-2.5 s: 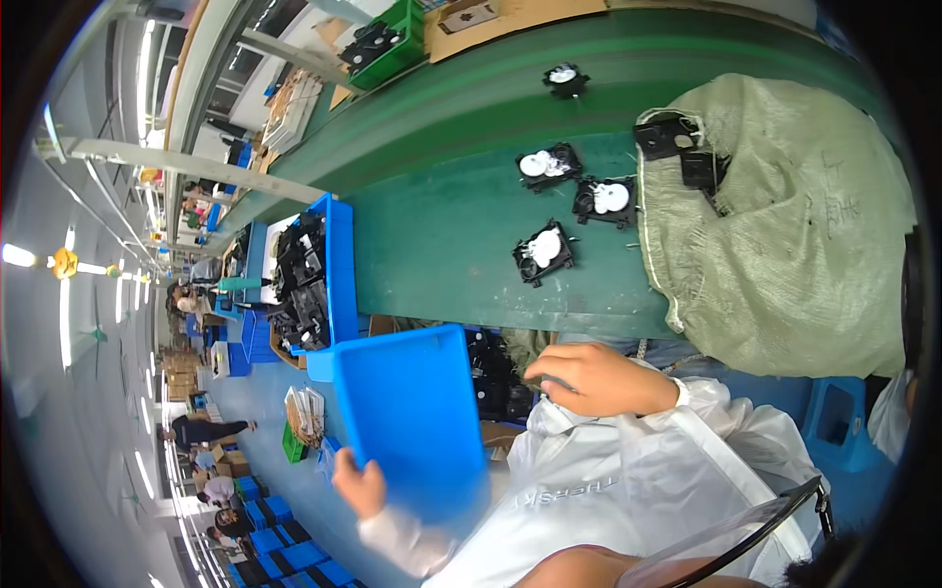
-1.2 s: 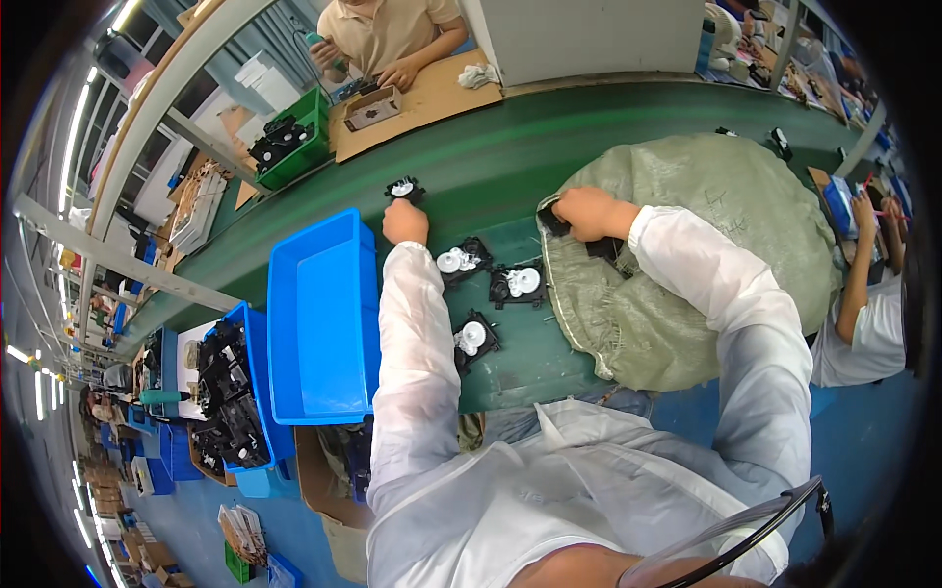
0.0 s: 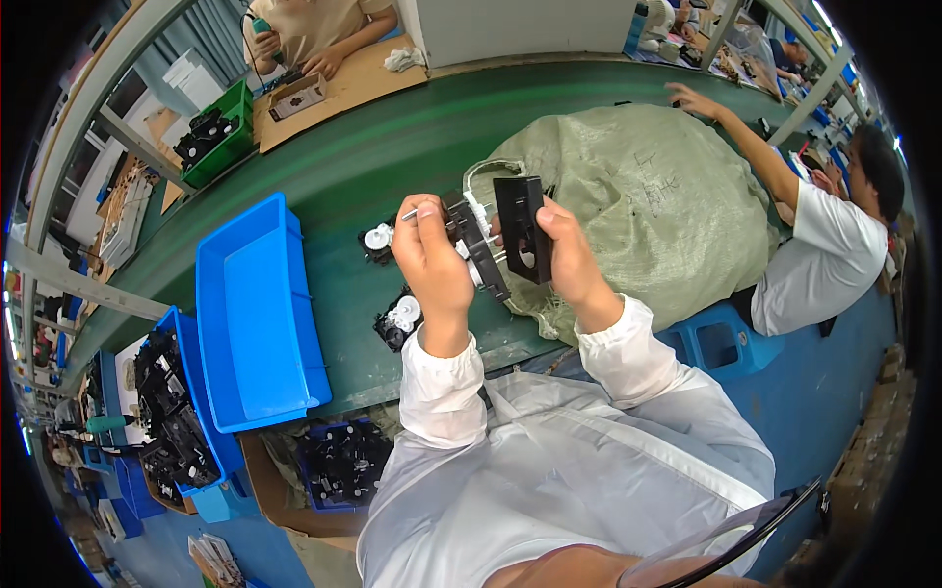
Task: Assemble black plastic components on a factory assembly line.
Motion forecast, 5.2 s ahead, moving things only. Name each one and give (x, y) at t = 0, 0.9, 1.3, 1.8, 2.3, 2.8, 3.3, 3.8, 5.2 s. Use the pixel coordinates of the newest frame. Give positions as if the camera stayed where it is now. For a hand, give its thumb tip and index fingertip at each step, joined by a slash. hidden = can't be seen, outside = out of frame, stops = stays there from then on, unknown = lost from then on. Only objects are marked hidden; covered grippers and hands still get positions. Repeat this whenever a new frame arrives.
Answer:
black base with white gears: (475, 250) (459, 244) (466, 251) (453, 249) (307, 257) (255, 324) stops
black plastic cover: (523, 228) (492, 234) (485, 247) (464, 256) (308, 249) (255, 321) stops
black base with white gears: (400, 318) (400, 318) (400, 318) (400, 318) (400, 318) (400, 318) (418, 310) (514, 274) (455, 251)
black plastic cover: hidden hidden hidden hidden hidden (513, 185) (524, 266) (597, 300) (491, 256)
left hand: (421, 200)/(444, 212) (413, 208)/(434, 217) (431, 215)/(450, 224) (483, 278)/(447, 243) (317, 260)/(300, 252) (344, 296)/(301, 265) (440, 339)/(407, 312) (547, 315)/(521, 274) (478, 277)/(446, 257)
right hand: (539, 208)/(499, 199) (495, 219)/(469, 209) (491, 235)/(479, 217) (483, 228)/(470, 196) (498, 217)/(478, 178) (506, 203)/(507, 161) (535, 253)/(507, 233) (629, 274)/(564, 241) (502, 226)/(481, 204)

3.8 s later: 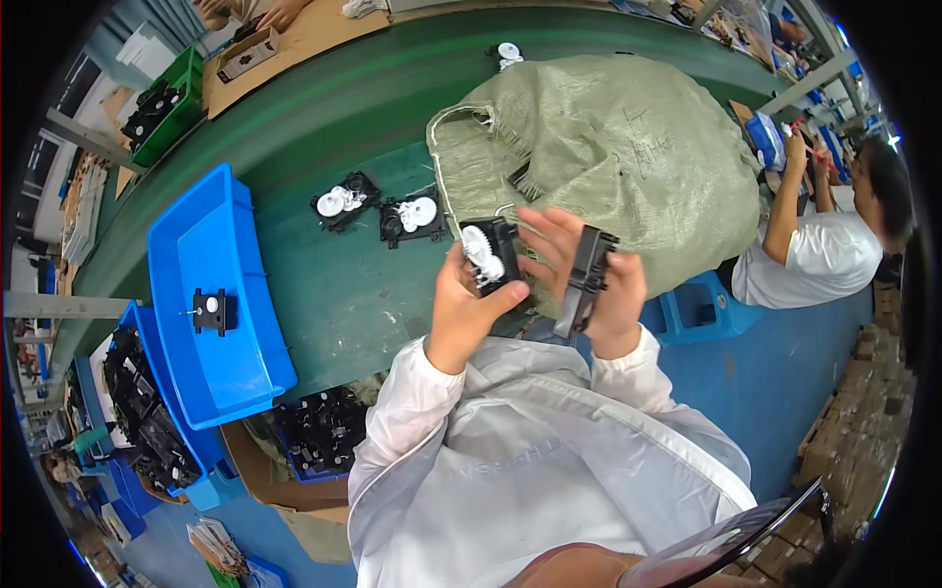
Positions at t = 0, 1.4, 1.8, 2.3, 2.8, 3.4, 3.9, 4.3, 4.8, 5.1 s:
black base with white gears: (489, 254) (411, 234) (419, 227) (421, 227) (395, 241) (316, 279) (290, 305) (201, 277) (189, 265) (183, 258)
black plastic cover: (584, 282) (466, 230) (467, 228) (460, 229) (431, 235) (334, 264) (303, 295) (203, 268) (190, 260) (183, 255)
black base with white gears: (506, 56) (506, 56) (506, 56) (506, 56) (506, 56) (506, 56) (260, 182) (272, 251) stops
black base with white gears: hidden (356, 71) (356, 71) (356, 71) (356, 71) (356, 71) (356, 71) (356, 71) (401, 80) (382, 95)
left hand: (524, 289)/(495, 240) (447, 250)/(409, 226) (441, 244)/(408, 221) (444, 241)/(410, 222) (428, 248)/(406, 241) (349, 278)/(317, 257) (333, 308)/(294, 301) (203, 264)/(193, 274) (205, 192)/(196, 217) (347, 128)/(320, 122)
right hand: (621, 251)/(546, 207) (475, 191)/(450, 162) (473, 188)/(447, 163) (463, 190)/(437, 167) (429, 202)/(408, 183) (325, 116)/(278, 119) (312, 157)/(275, 162) (313, 227)/(275, 233) (403, 100)/(404, 51) (383, 103)/(395, 62)

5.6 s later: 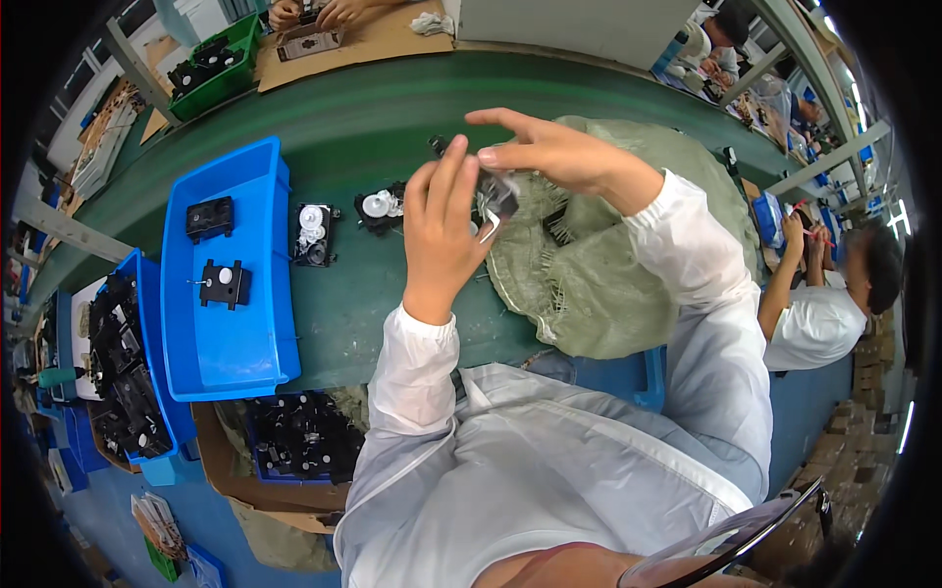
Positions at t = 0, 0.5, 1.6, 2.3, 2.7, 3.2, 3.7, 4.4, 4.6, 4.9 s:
black base with white gears: (483, 188) (411, 229) (473, 249) (443, 266) (447, 260) (471, 256) (496, 248) (492, 253) (478, 254) (467, 261)
black plastic cover: hidden hidden (702, 232) (532, 255) (518, 272) (500, 243) stops
left hand: (493, 212)/(473, 156) (474, 221)/(404, 177) (518, 279)/(465, 203) (440, 281)/(419, 226) (428, 279)/(427, 240) (454, 267)/(441, 254) (454, 251)/(451, 251) (451, 248)/(456, 266) (457, 250)/(460, 269) (444, 249)/(456, 255)
right hand: (481, 161)/(467, 128) (577, 255)/(549, 219) (695, 275)/(752, 214) (578, 267)/(515, 219) (503, 304)/(516, 230) (520, 275)/(509, 227) (509, 276)/(500, 251) (507, 277)/(499, 248) (502, 278)/(496, 251) (509, 270)/(502, 244)

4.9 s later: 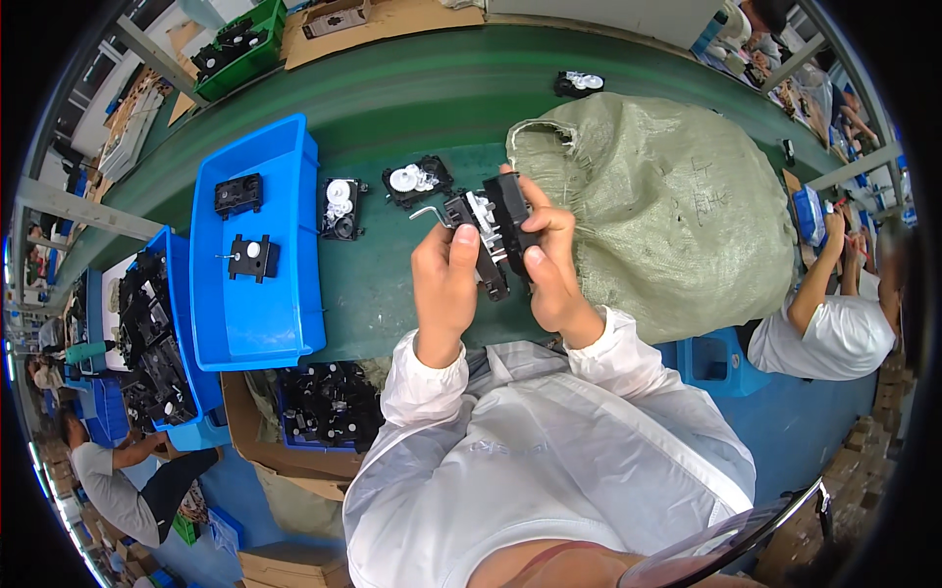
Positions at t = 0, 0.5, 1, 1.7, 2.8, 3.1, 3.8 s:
black base with white gears: (475, 240) (485, 233) (481, 228) (468, 219) (254, 272) (240, 308) (239, 320)
black plastic cover: (512, 223) (516, 221) (511, 216) (493, 215) (258, 264) (243, 303) (242, 316)
black base with white gears: (580, 84) (580, 84) (580, 84) (580, 84) (402, 93) (399, 101) (401, 282)
left hand: (466, 224)/(480, 230) (480, 216)/(491, 225) (484, 215)/(490, 227) (487, 227)/(483, 232) (270, 267)/(263, 272) (256, 300)/(228, 312) (382, 274)/(359, 248)
right hand: (531, 248)/(526, 220) (534, 244)/(529, 217) (533, 241)/(526, 216) (513, 248)/(503, 218) (401, 103)/(398, 50) (416, 117)/(393, 67) (459, 194)/(424, 151)

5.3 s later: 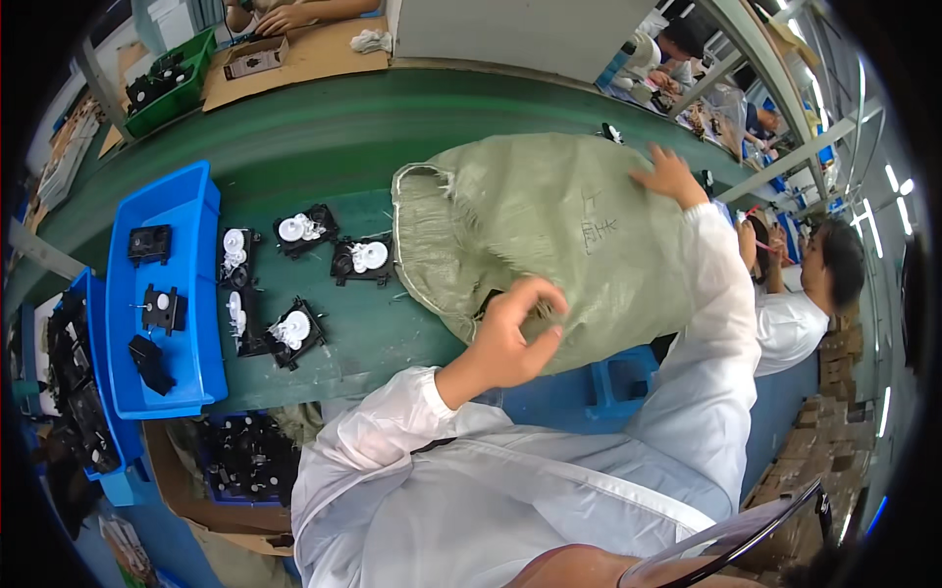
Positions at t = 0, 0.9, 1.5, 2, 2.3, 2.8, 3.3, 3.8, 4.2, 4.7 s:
green woven sack: (559, 247) (580, 229) (574, 230) (581, 236) (556, 241) (543, 239) (572, 225) (544, 236) (543, 253) (546, 248)
left hand: (556, 327)/(556, 300) (556, 259)/(558, 227) (536, 271)/(539, 256) (574, 269)/(560, 232) (555, 288)/(541, 268) (550, 293)/(535, 266) (545, 279)/(535, 261) (533, 270)/(549, 250) (521, 300)/(536, 278) (361, 126)/(364, 114)
right hand: (633, 173)/(647, 145) (763, 130)/(755, 133) (785, 111)/(772, 126) (723, 93)/(708, 104) (689, 179)/(689, 181) (681, 213)/(677, 217) (746, 119)/(734, 122) (678, 157)/(684, 158) (486, 221)/(458, 194) (562, 197)/(557, 188)

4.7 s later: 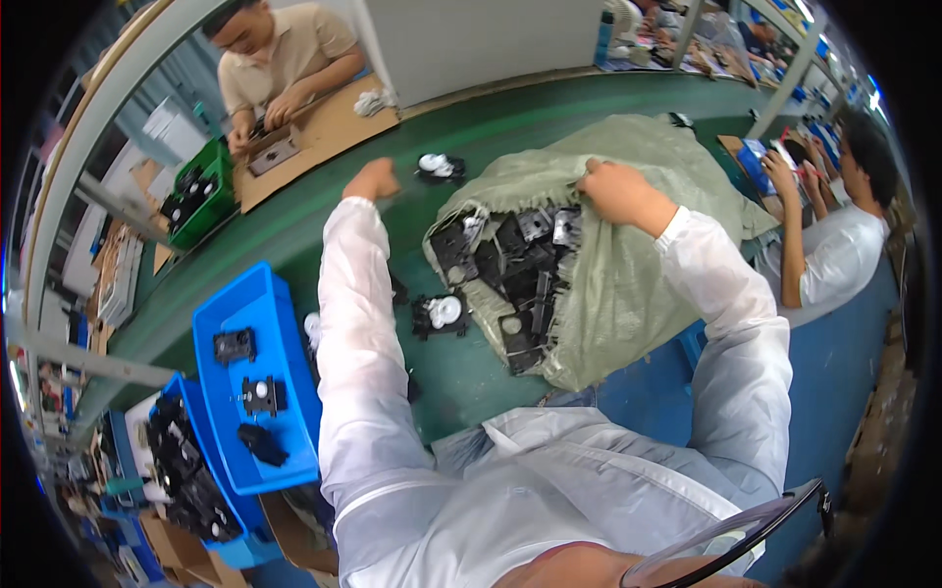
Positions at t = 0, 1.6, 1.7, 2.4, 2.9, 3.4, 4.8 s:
black base with white gears: (439, 168) (497, 141) (491, 142) (405, 294) (368, 390) (362, 399) (402, 346)
black plastic cover: hidden hidden hidden (505, 276) (518, 303) (424, 337) (445, 327)
left hand: (399, 184)/(398, 172) (427, 170)/(419, 166) (424, 170)/(416, 166) (380, 283)/(376, 279) (371, 322)/(388, 320) (340, 345)/(361, 351) (464, 352)/(428, 318)
right hand: (603, 198)/(596, 190) (724, 232)/(722, 232) (728, 234)/(726, 235) (516, 275)/(490, 259) (552, 283)/(532, 259) (457, 343)/(425, 301) (499, 344)/(485, 258)

